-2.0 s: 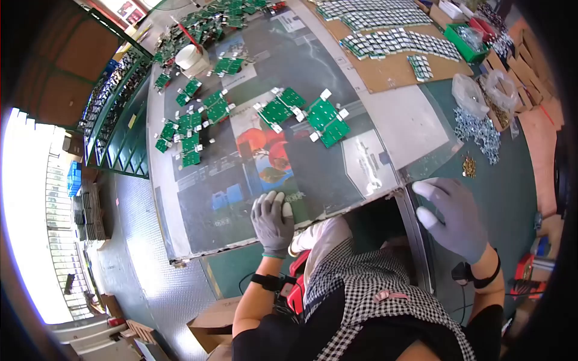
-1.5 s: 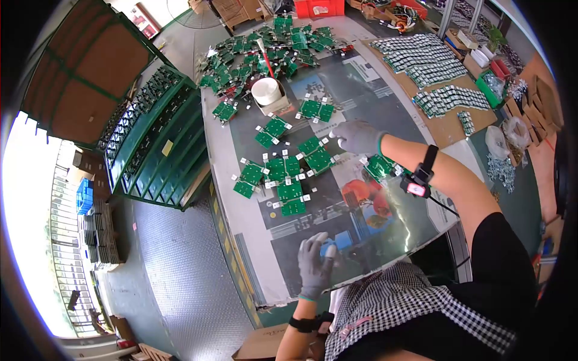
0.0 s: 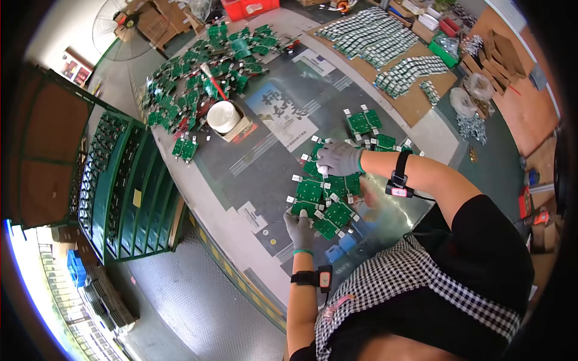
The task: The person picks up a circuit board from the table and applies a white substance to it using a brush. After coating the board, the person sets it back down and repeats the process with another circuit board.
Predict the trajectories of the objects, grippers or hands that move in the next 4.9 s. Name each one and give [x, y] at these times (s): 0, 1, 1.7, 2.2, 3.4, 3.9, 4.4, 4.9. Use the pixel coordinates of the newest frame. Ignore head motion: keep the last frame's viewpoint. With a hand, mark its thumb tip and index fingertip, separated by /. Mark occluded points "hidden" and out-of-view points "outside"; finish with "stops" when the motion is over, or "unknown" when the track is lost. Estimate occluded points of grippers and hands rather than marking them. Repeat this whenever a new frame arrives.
red-handled brush: [215, 83] [215, 83] [215, 83] hidden [219, 81] [228, 89] [278, 272] [266, 279]
white paste cup in cardboard holder: [224, 118] [224, 118] [224, 118] [224, 118] [224, 118] [238, 136] [268, 235] [268, 235]
green circuit board: [185, 148] [185, 148] [185, 148] [185, 148] [185, 148] [185, 148] [185, 148] [200, 151]
green circuit board: [317, 160] [373, 155] [373, 155] hidden hidden hidden hidden hidden
green circuit board: [307, 197] [382, 190] [373, 208] hidden hidden hidden hidden hidden
green circuit board: [333, 219] [333, 219] [398, 222] hidden hidden hidden hidden hidden
green circuit board: [342, 185] [400, 180] [400, 180] hidden hidden hidden hidden hidden
left hand: [303, 210]/[298, 208] [364, 212]/[363, 211] [277, 298]/[275, 288] [226, 350]/[227, 345] [218, 164]/[218, 148] [228, 168]/[232, 153] [222, 237]/[242, 232] [187, 147]/[187, 149]
right hand: [324, 170]/[325, 167] [430, 209]/[426, 212] [410, 208]/[402, 206] [244, 302]/[244, 300] [218, 104]/[213, 90] [233, 88]/[232, 73] [288, 267]/[293, 255] [269, 268]/[270, 260]

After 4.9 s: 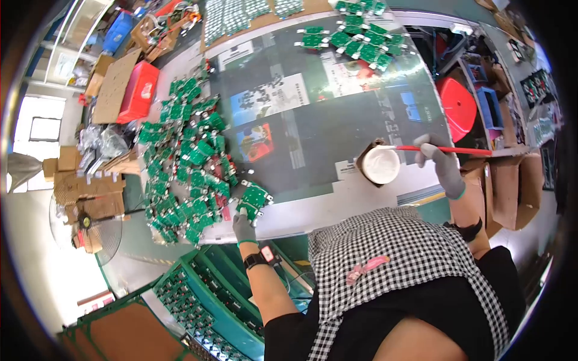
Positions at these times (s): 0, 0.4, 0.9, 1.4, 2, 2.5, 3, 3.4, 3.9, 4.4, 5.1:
red-handled brush: [438, 150] [424, 157] [423, 151] [420, 163] [446, 158] [463, 148] [466, 160] [468, 160] [468, 151] [456, 169] [451, 161]
green circuit board: [253, 200] [262, 183] [309, 176] [312, 177] [333, 173] [360, 193] [361, 195] [351, 188] [348, 184] [342, 126] [341, 124]
left hand: [242, 210]/[243, 211] [247, 195]/[249, 193] [287, 173]/[292, 173] [290, 170]/[297, 171] [314, 152]/[320, 155] [354, 160]/[356, 167] [359, 162]/[358, 170] [344, 154]/[345, 159] [337, 152]/[340, 157] [336, 139]/[334, 125] [335, 137]/[332, 122]
right hand: [426, 147]/[417, 146] [402, 161]/[399, 165] [401, 153]/[398, 158] [402, 163]/[402, 170] [434, 155]/[426, 162] [445, 153]/[435, 156] [440, 168]/[431, 168] [445, 173]/[436, 172] [445, 161]/[436, 163] [435, 165]/[426, 162] [426, 156]/[419, 158]

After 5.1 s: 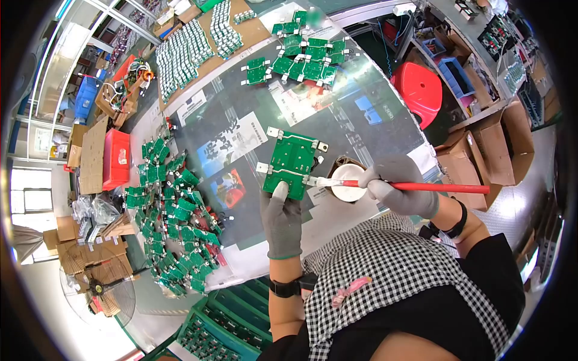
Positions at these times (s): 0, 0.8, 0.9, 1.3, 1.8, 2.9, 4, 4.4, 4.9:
red-handled brush: [403, 186] [410, 158] [403, 157] [384, 159] [390, 185] [365, 169] [391, 174] [398, 135] [400, 120]
green circuit board: [290, 164] [288, 161] [287, 161] [280, 158] [275, 160] [311, 163] [281, 160] [288, 150] [281, 108]
left hand: [281, 185]/[277, 168] [277, 182]/[274, 171] [278, 183]/[275, 173] [274, 186]/[269, 169] [273, 187]/[266, 167] [305, 188]/[295, 184] [278, 186]/[273, 167] [285, 175]/[280, 157] [278, 116]/[280, 110]
right hand: [374, 185]/[369, 188] [384, 152]/[377, 156] [379, 151]/[372, 154] [360, 153]/[351, 154] [368, 185]/[357, 187] [328, 176]/[336, 180] [378, 175]/[367, 183] [386, 133]/[372, 140] [393, 115]/[381, 119]

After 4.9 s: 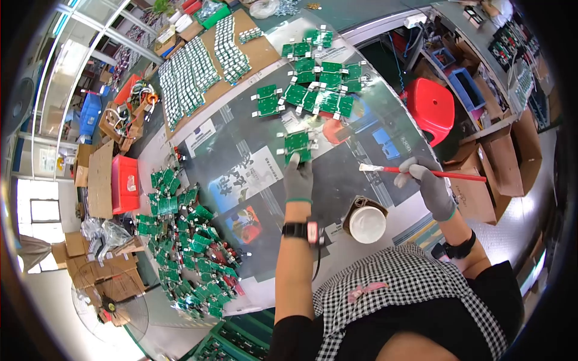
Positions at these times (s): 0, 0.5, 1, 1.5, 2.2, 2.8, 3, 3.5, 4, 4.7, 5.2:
red-handled brush: [423, 172] [427, 195] [422, 227] [381, 239] [338, 251] [350, 256] [360, 241] [422, 214] [409, 215] [405, 226] [403, 227]
green circuit board: [297, 146] [297, 133] stops
green circuit board: [226, 254] [222, 258] [281, 249] [297, 259] [305, 273] [314, 269] [317, 258] [291, 261] [306, 260] [337, 281] [339, 281]
left hand: [294, 156]/[296, 148] [232, 256]/[220, 257] [275, 270]/[263, 263] [287, 259]/[284, 253] [291, 266]/[280, 256] [295, 256]/[292, 250] [268, 273]/[269, 249] [278, 272]/[280, 260] [289, 265]/[289, 256] [323, 271]/[327, 265] [326, 273]/[329, 265]
right hand: [416, 168]/[404, 171] [426, 189]/[413, 186] [414, 226]/[403, 226] [362, 245]/[352, 233] [320, 260]/[317, 249] [328, 258]/[333, 255] [337, 243]/[341, 239] [402, 215]/[393, 219] [391, 223]/[391, 228] [383, 241]/[374, 244] [380, 249]/[372, 250]

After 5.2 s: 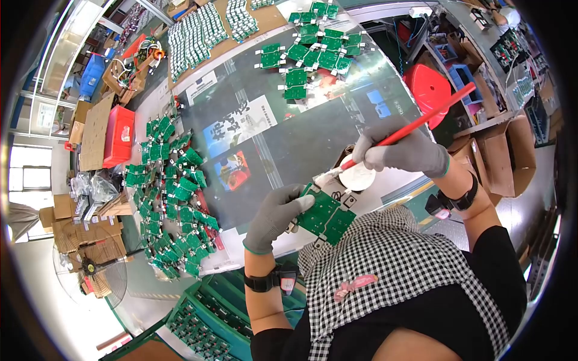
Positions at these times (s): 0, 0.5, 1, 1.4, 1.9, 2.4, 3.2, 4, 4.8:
red-handled brush: [396, 136] [405, 144] [411, 128] [401, 168] [402, 165] [402, 165] [410, 142] [451, 133] [408, 163]
green circuit board: [325, 215] [317, 208] [310, 201] [284, 138] [283, 131] [282, 131] [297, 130] [371, 74] [371, 74]
left hand: [312, 199]/[315, 197] [298, 193]/[303, 192] [287, 185]/[293, 184] [281, 158]/[280, 147] [280, 153]/[274, 143] [281, 152]/[274, 140] [289, 153]/[286, 138] [329, 100]/[327, 94] [243, 199]/[238, 197]
right hand: [372, 161]/[363, 163] [386, 170]/[374, 169] [386, 147]/[377, 152] [376, 172]/[363, 174] [370, 164]/[364, 171] [372, 165]/[363, 167] [383, 138]/[375, 141] [442, 123]/[435, 125] [388, 166]/[383, 167]

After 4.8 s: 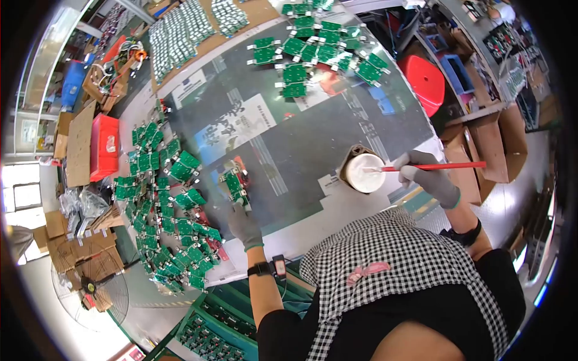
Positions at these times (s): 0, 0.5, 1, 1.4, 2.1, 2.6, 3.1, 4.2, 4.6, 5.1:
red-handled brush: [424, 167] [410, 160] [415, 155] [449, 164] [456, 159] [415, 180] [415, 180] [474, 154] [478, 149] [468, 139]
green circuit board: [235, 186] [263, 187] [289, 185] [348, 219] [353, 233] [372, 207] [374, 200] [366, 211] [353, 212] [352, 216]
left hand: [246, 207]/[240, 205] [253, 192]/[256, 193] [273, 191]/[275, 188] [333, 199]/[334, 201] [346, 214]/[345, 214] [360, 192]/[362, 190] [360, 186]/[362, 184] [355, 189]/[354, 193] [337, 189]/[339, 189] [332, 193]/[333, 189]
right hand: [405, 170]/[400, 171] [389, 173]/[387, 178] [399, 166]/[394, 173] [428, 177]/[417, 185] [427, 175]/[416, 180] [375, 197]/[371, 184] [377, 186]/[378, 179] [443, 175]/[430, 175] [451, 168]/[441, 173] [439, 157]/[430, 161]

